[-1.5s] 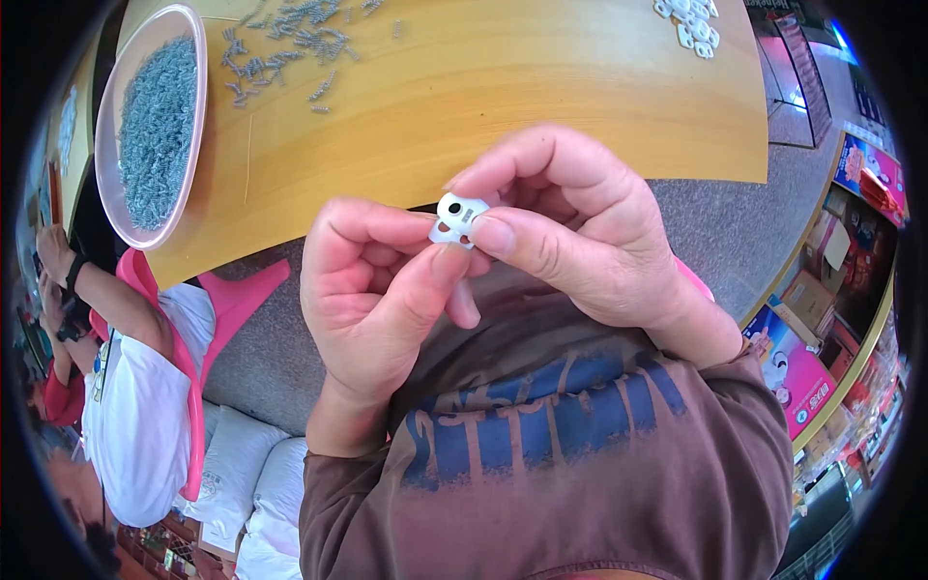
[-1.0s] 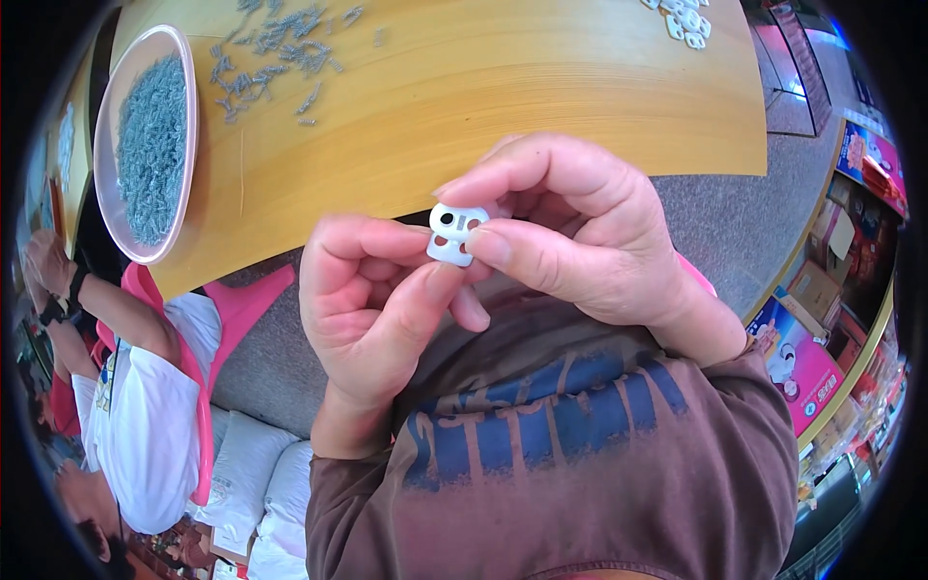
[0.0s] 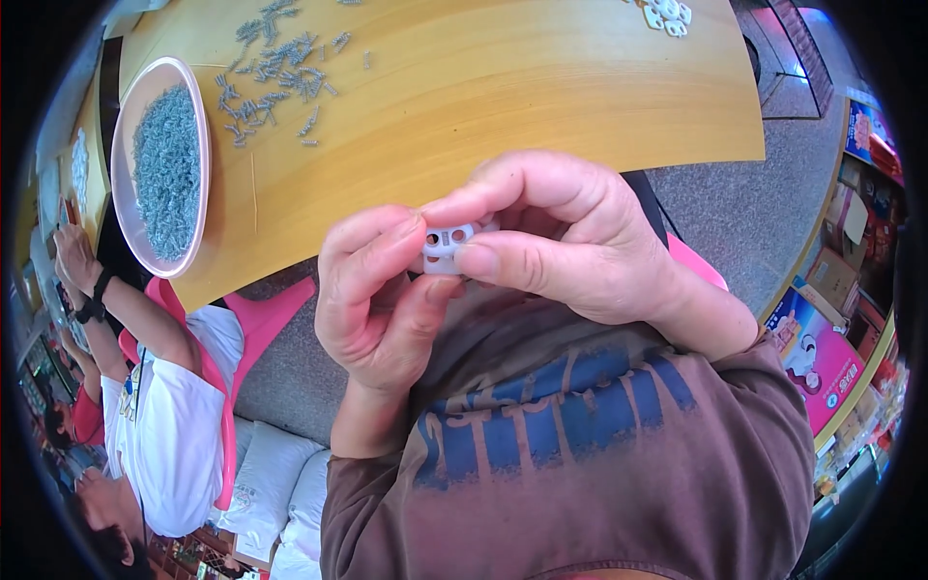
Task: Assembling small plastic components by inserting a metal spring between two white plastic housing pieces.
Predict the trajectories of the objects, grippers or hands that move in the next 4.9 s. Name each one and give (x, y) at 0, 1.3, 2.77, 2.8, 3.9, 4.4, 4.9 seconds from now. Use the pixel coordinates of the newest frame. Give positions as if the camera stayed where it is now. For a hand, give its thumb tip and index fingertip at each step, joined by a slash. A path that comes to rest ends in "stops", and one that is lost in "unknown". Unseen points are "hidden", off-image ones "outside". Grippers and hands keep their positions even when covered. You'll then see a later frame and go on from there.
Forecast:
white plastic cord lock assembly: (447, 248) (440, 269) (445, 262) (443, 260) hidden hidden hidden
white oval two-hole housing: hidden hidden hidden hidden outside outside (509, 16)
left hand: (462, 287)/(412, 233) (437, 318)/(397, 253) (434, 302)/(406, 258) (435, 299)/(406, 253) unknown
right hand: (477, 262)/(434, 224) (469, 310)/(423, 238) (472, 289)/(433, 238) (472, 287)/(432, 235) (523, 127)/(512, 92) (518, 132)/(515, 104) (561, 85)/(550, 43)

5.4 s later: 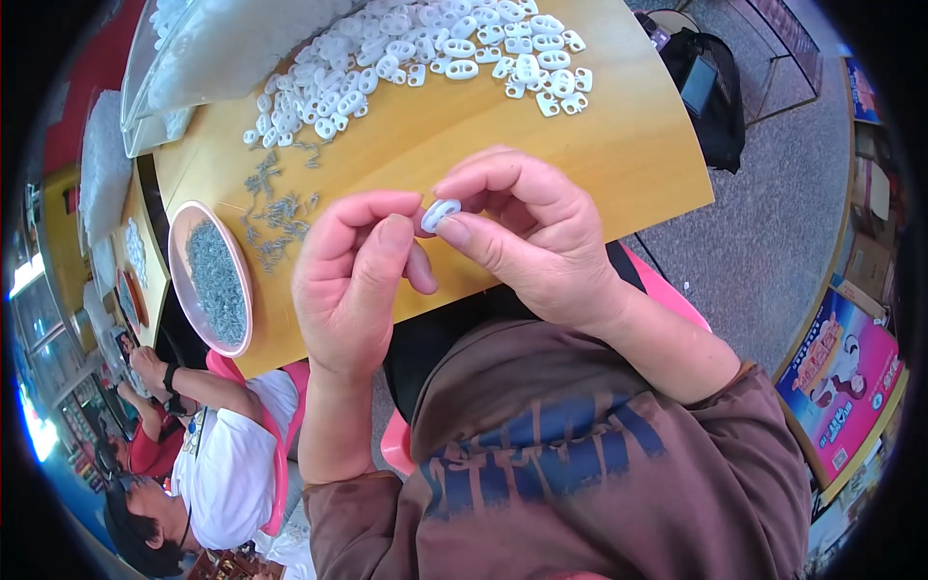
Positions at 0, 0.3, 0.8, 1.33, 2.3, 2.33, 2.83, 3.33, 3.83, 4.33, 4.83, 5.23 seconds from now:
white oval two-hole housing: (439, 216) hidden hidden hidden hidden hidden (464, 182) stops
flat white two-hole insert: (548, 104) (548, 104) (548, 104) (542, 122) (505, 103) (484, 104) (391, 282) (388, 320) (362, 336) (345, 335) (327, 332) (329, 351)
small metal spring: hidden hidden hidden hidden hidden hidden hidden (317, 219) (317, 219) (317, 219) (295, 220) (330, 352)
left hand: (398, 223)/(411, 199) (385, 191)/(388, 167) (511, 122)/(537, 102) (509, 137)/(527, 115) (486, 121)/(503, 101) (467, 118)/(482, 101) (367, 284)/(385, 275) (371, 332)/(374, 315) (344, 341)/(354, 322) (331, 346)/(337, 324) (317, 346)/(320, 323) (319, 362)/(310, 337)
right hand: (458, 226)/(447, 194) (450, 235)/(443, 212) (461, 242)/(442, 212) (456, 267)/(444, 240) (461, 261)/(450, 243) (464, 252)/(454, 235) (450, 236)/(434, 204) (412, 317)/(384, 315) (388, 312)/(350, 312) (355, 216)/(315, 218) (345, 226)/(308, 228) (346, 346)/(311, 300)

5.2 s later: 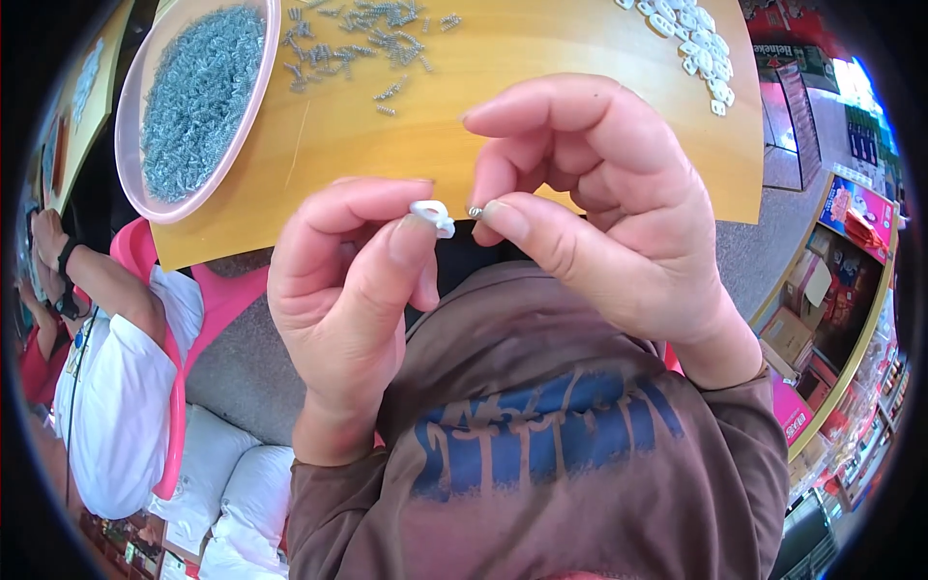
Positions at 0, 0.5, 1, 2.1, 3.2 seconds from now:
flat white two-hole insert: (432, 217) (440, 226) (453, 225) (439, 217) (420, 192)
small metal spring: (476, 212) (462, 232) hidden hidden (429, 203)
left hand: (412, 232)/(405, 184) (425, 239)/(413, 197) (431, 239)/(426, 204) (424, 236)/(412, 195) (409, 197)/(405, 170)
right hand: (502, 213)/(483, 115) (488, 233)/(464, 144) (501, 224)/(463, 151) (486, 223)/(475, 158) (732, 106)/(743, 89)

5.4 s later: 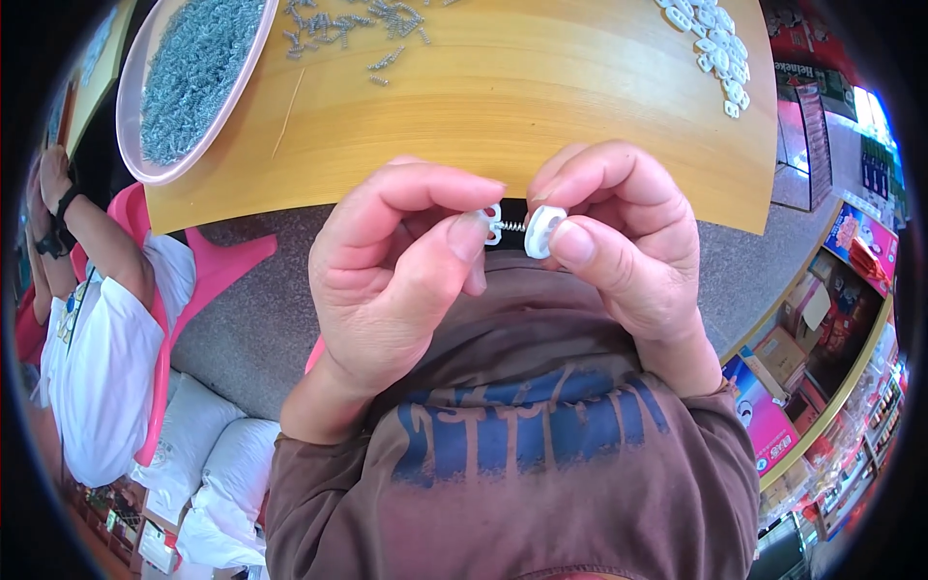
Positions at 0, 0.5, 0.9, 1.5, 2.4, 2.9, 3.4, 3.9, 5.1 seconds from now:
white oval two-hole housing: (544, 232) (542, 231) (534, 224) (541, 203) (536, 210) (540, 224) (540, 233) (539, 252) (552, 292)
flat white two-hole insert: (490, 225) (498, 226) (506, 225) (521, 217) (519, 226) (529, 246) (534, 259) (532, 278) (552, 304)
left hand: (472, 225)/(487, 186) (477, 226)/(491, 192) (493, 237)/(497, 199) (495, 244)/(499, 192) (505, 252)/(485, 202) (523, 264)/(494, 198) (528, 274)/(515, 199) (539, 303)/(516, 229) (548, 321)/(542, 283)
right hand: (572, 238)/(558, 199) (556, 245)/(552, 204) (555, 241)/(555, 195) (550, 236)/(544, 175) (551, 242)/(539, 187) (565, 255)/(539, 202) (575, 254)/(558, 208) (561, 286)/(552, 236) (575, 333)/(571, 275)

